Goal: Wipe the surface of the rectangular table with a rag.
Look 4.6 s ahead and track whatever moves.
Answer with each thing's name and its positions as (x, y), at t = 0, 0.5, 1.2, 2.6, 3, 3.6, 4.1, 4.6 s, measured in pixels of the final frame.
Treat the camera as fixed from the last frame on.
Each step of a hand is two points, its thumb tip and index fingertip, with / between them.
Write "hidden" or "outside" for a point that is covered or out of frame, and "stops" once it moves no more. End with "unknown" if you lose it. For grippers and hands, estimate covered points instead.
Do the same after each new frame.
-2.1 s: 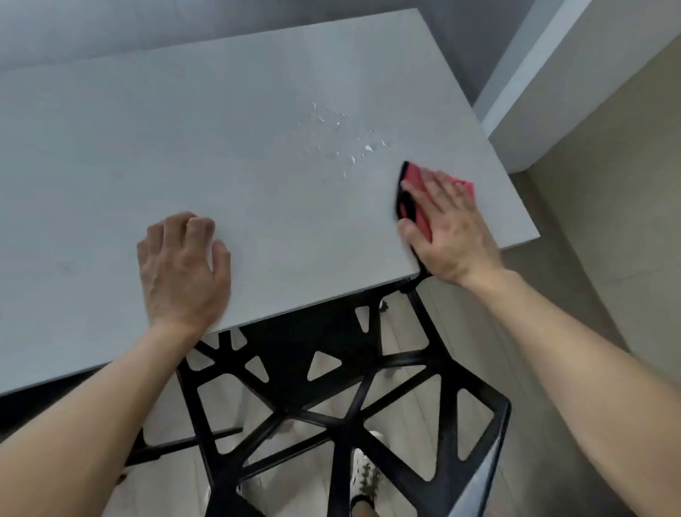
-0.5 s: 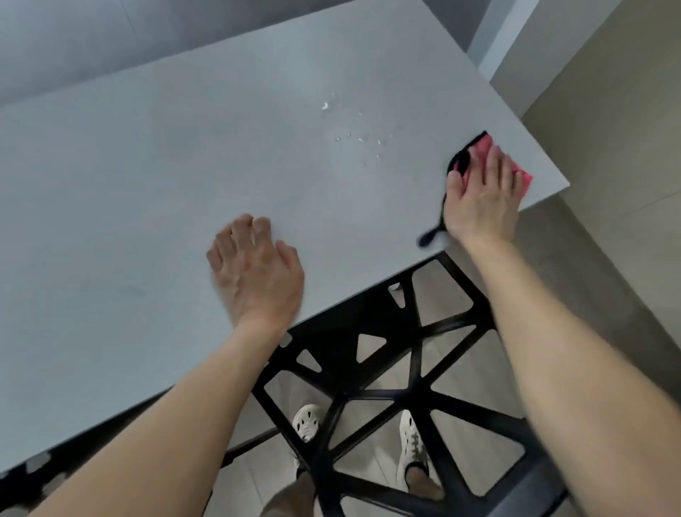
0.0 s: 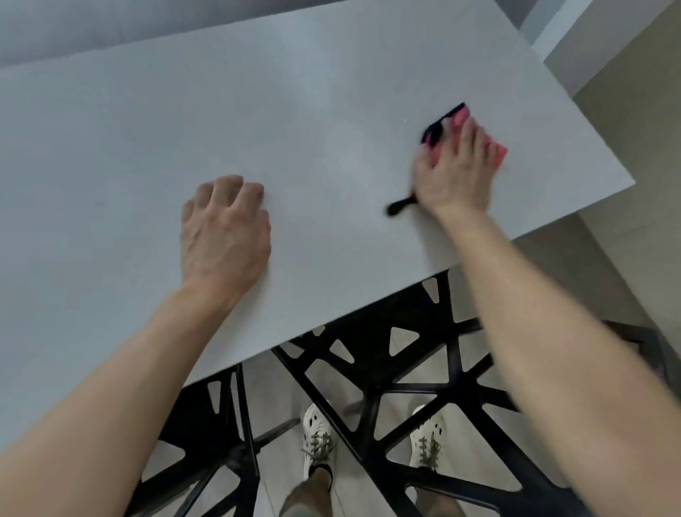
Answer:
pink rag with black trim: (458, 149) (406, 126) (393, 200) (385, 73) (445, 22) (287, 48) (278, 36) (308, 32)
left hand: (255, 213)/(254, 197) (256, 201)/(255, 196) (344, 182)/(314, 138) (334, 143)/(293, 73) (286, 141)/(234, 65) (284, 141)/(232, 68) (241, 155)/(185, 75) (237, 157)/(180, 68)
right hand: (421, 139)/(443, 117) (377, 127)/(405, 94) (373, 230)/(354, 181) (365, 76)/(363, 48) (417, 13)/(436, 2) (266, 45)/(268, 20) (250, 30)/(274, 9) (284, 31)/(294, 4)

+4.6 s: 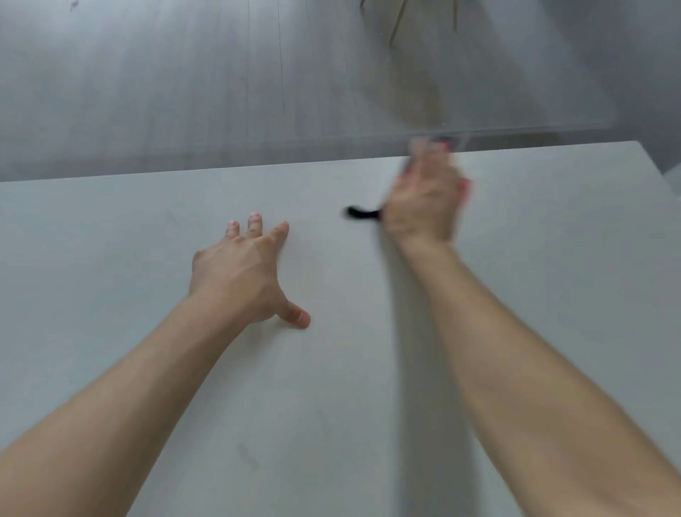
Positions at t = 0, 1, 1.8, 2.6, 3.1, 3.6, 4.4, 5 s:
pink rag with black trim: (430, 180) (459, 203) (374, 299) (310, 475) outside outside outside (629, 185)
left hand: (319, 320)/(289, 208) (318, 319)/(272, 208) (251, 340)/(248, 341) (233, 454)/(223, 479) outside/(588, 404) outside/(632, 353) outside/(641, 355) (647, 345)/(576, 219)
right hand: (404, 176)/(422, 149) (436, 205)/(443, 174) (337, 310)/(360, 264) outside/(280, 450) (652, 378)/(662, 327) outside/(672, 264) outside (624, 203)/(595, 168)

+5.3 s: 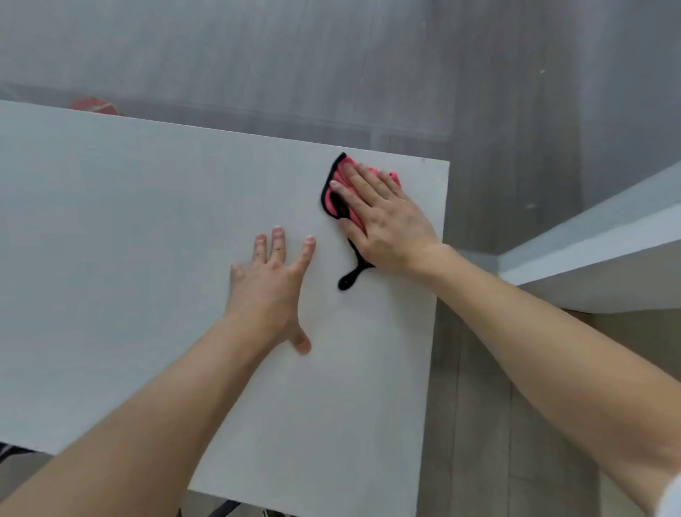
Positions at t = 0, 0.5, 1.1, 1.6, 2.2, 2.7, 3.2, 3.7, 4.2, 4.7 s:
pink rag with black trim: (359, 196) (398, 191) (427, 207) (425, 202) (421, 239) (421, 266) (415, 289) (418, 248) (419, 256) (407, 391)
left hand: (313, 350)/(311, 223) (311, 351)/(310, 220) (332, 336)/(366, 214) (334, 334)/(369, 213) (334, 337)/(370, 214) (336, 335)/(371, 213) (333, 335)/(367, 214) (335, 324)/(358, 265) (350, 358)/(348, 314) (345, 356)/(344, 314)
right hand: (343, 217)/(341, 178) (372, 196)/(393, 162) (417, 199)/(450, 181) (418, 196)/(439, 176) (409, 233)/(441, 205) (409, 258)/(439, 228) (403, 282)/(436, 248) (407, 244)/(439, 211) (416, 251)/(440, 220) (398, 379)/(425, 339)

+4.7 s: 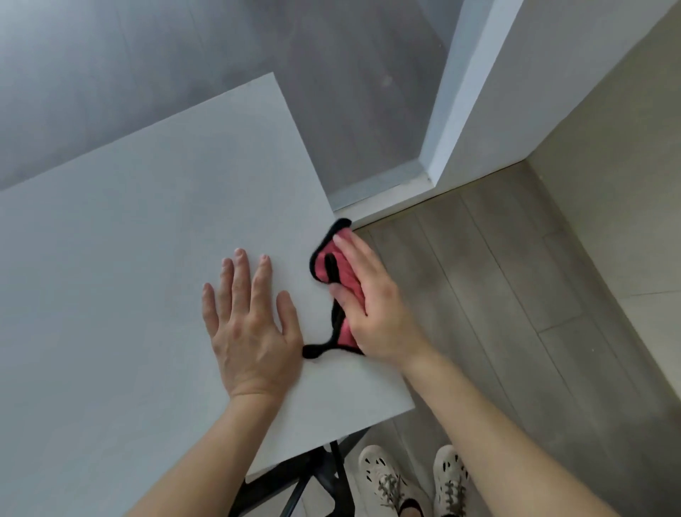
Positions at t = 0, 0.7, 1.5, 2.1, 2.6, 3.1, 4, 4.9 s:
pink rag with black trim: (343, 284) (316, 219) (301, 187) (325, 231) (453, 457) (251, 453) (290, 426) (291, 431)
left hand: (276, 291)/(257, 258) (275, 289)/(257, 255) (271, 287)/(254, 253) (275, 285)/(257, 252) (280, 312)/(287, 290) (157, 457)/(183, 407) (149, 456)/(179, 415) (150, 453)/(178, 410)
right hand: (328, 278)/(332, 229) (307, 217)/(312, 172) (297, 182)/(306, 142) (312, 229)/(322, 183) (452, 435)/(460, 420) (258, 447)/(318, 436) (278, 420)/(346, 432) (264, 424)/(336, 429)

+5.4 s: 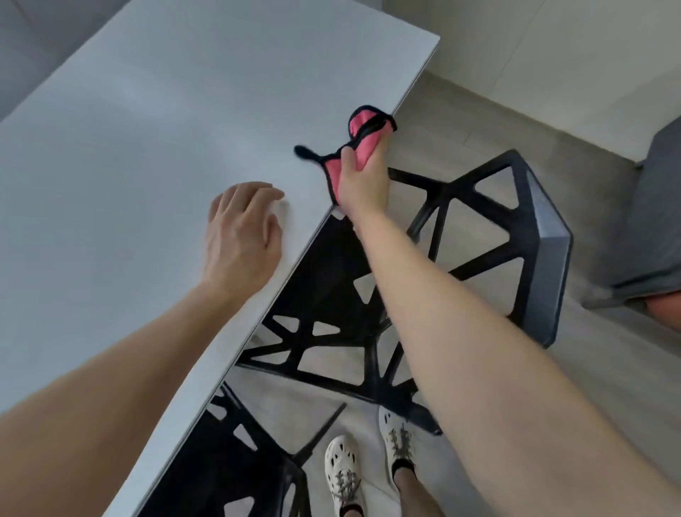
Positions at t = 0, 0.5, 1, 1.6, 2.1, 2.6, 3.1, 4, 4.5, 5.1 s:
pink rag with black trim: (358, 150) (336, 174) (303, 229) (265, 307) (212, 375) (215, 370) (223, 352) (180, 422) (186, 410) (131, 498)
left hand: (263, 221)/(275, 200) (234, 267)/(236, 235) (231, 266)/(236, 235) (217, 269)/(232, 246) (147, 420)/(151, 377) (143, 435)/(146, 382) (141, 434)/(142, 386) (115, 445)/(142, 390) (121, 439)/(148, 387) outside
right hand: (341, 150)/(383, 124) (320, 176)/(366, 156) (287, 225)/(337, 200) (244, 303)/(291, 259) (180, 381)/(240, 317) (188, 377)/(243, 319) (195, 354)/(255, 308) (156, 415)/(210, 370) (167, 413)/(218, 366) (101, 496)/(162, 447)

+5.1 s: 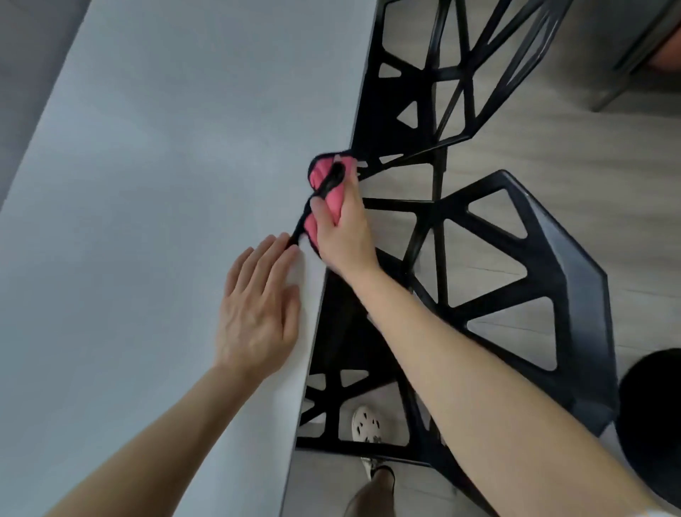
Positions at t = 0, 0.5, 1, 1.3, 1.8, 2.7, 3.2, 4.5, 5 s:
pink rag with black trim: (330, 198) (324, 239) (319, 251) (321, 235) (324, 254) (280, 449) outside (272, 489) outside
left hand: (285, 281)/(287, 241) (275, 281)/(280, 244) (280, 281)/(284, 245) (271, 288)/(275, 252) (238, 388)/(245, 357) (239, 402)/(251, 366) (218, 470)/(230, 446) outside/(220, 488) outside/(215, 504)
right hand: (311, 193)/(339, 149) (305, 237)/(332, 191) (295, 255)/(328, 202) (304, 236)/(340, 192) (301, 255)/(336, 215) (262, 443)/(292, 391) outside (259, 489)/(293, 437) outside/(278, 499)

